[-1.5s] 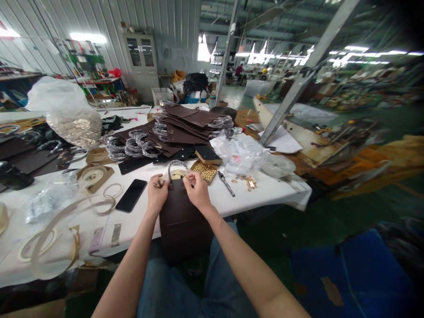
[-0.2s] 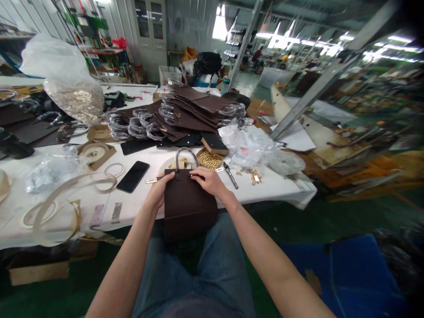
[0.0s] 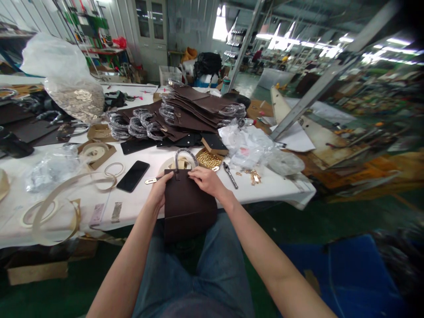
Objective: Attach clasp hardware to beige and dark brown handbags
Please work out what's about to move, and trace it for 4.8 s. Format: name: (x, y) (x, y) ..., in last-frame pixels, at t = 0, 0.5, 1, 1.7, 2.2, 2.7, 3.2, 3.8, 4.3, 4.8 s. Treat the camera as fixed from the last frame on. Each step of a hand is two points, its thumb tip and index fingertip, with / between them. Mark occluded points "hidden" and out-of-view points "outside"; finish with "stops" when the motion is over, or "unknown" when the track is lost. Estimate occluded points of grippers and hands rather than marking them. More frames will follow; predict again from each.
gold clasp: (192, 178) (190, 179) (188, 181) (187, 181) (187, 181) (186, 179) hidden hidden (183, 181) (193, 184)
left hand: (175, 174)/(175, 172) (175, 174)/(175, 175) (176, 174)/(175, 175) (174, 174)/(173, 174) (172, 175)/(171, 176) (172, 174)/(171, 175) (172, 174)/(172, 174) (172, 174)/(171, 175) (174, 176)/(173, 175) (184, 185)/(182, 182)
right hand: (192, 177)/(187, 176) (190, 179)/(188, 182) (190, 179)/(188, 182) (188, 180)/(185, 181) (190, 180)/(184, 181) (188, 180)/(186, 183) (185, 180)/(185, 183) (185, 179)/(188, 183) (189, 183)/(184, 185) (197, 184)/(204, 176)

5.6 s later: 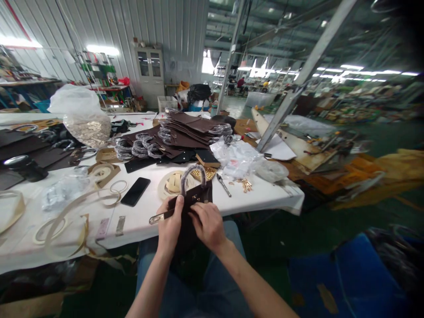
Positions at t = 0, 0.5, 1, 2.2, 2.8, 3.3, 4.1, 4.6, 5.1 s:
dark brown and beige handbag panel: (187, 221) (210, 227) (226, 233) (185, 210) (185, 213) (180, 210) (182, 212) (181, 209) (185, 205)
left hand: (181, 197)/(183, 201) (218, 235)/(212, 216) outside/(270, 253) (175, 191)/(171, 194) (170, 185)/(161, 184) (168, 189)/(163, 186) (168, 188)/(168, 187) stops
right hand: (194, 215)/(189, 207) (205, 247)/(216, 215) (249, 258)/(245, 228) (196, 185)/(195, 178) (190, 181)/(192, 177) (188, 185)/(192, 181) (190, 186)/(195, 184) unknown

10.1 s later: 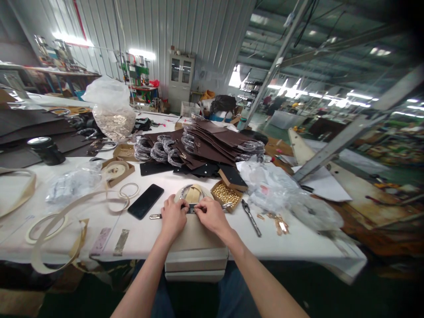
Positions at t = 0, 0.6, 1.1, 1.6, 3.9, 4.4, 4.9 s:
black and silver screwdriver: (251, 217) (251, 217) (251, 217) (251, 217) (251, 217) (251, 217) (248, 206)

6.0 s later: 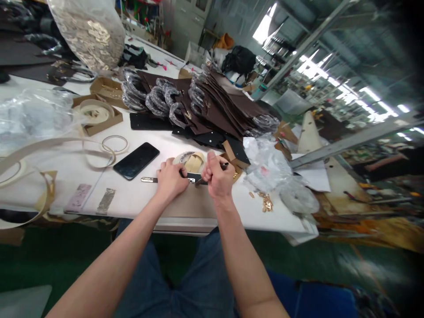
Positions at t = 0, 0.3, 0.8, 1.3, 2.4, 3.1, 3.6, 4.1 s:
black and silver screwdriver: (215, 171) (209, 170) (206, 168) (203, 169) (196, 161) (207, 172) (196, 168) (195, 165)
right hand: (212, 151)/(213, 171) (211, 149)/(209, 170) (205, 150)/(205, 158) (202, 149)/(203, 170) (189, 135)/(197, 150) (208, 148)/(206, 168) (192, 134)/(198, 149) (188, 147)/(196, 165)

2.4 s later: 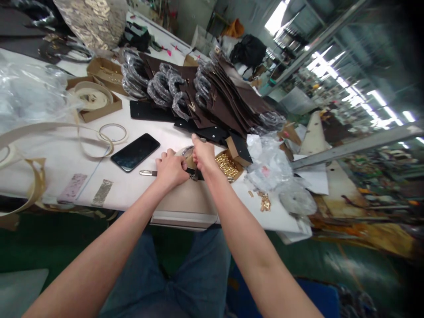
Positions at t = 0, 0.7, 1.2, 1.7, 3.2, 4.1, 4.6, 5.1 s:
dark brown and beige handbag panel: (187, 200) (182, 200) (186, 200) (184, 201) (183, 199) (187, 201) (185, 201) (179, 204)
black and silver screwdriver: (200, 156) (212, 169) (200, 164) (201, 161) (214, 170) (202, 160) (197, 156) (203, 170)
right hand: (194, 128)/(202, 145) (215, 144)/(211, 165) (197, 127)/(203, 143) (194, 140)/(200, 161) (224, 149)/(216, 171) unknown

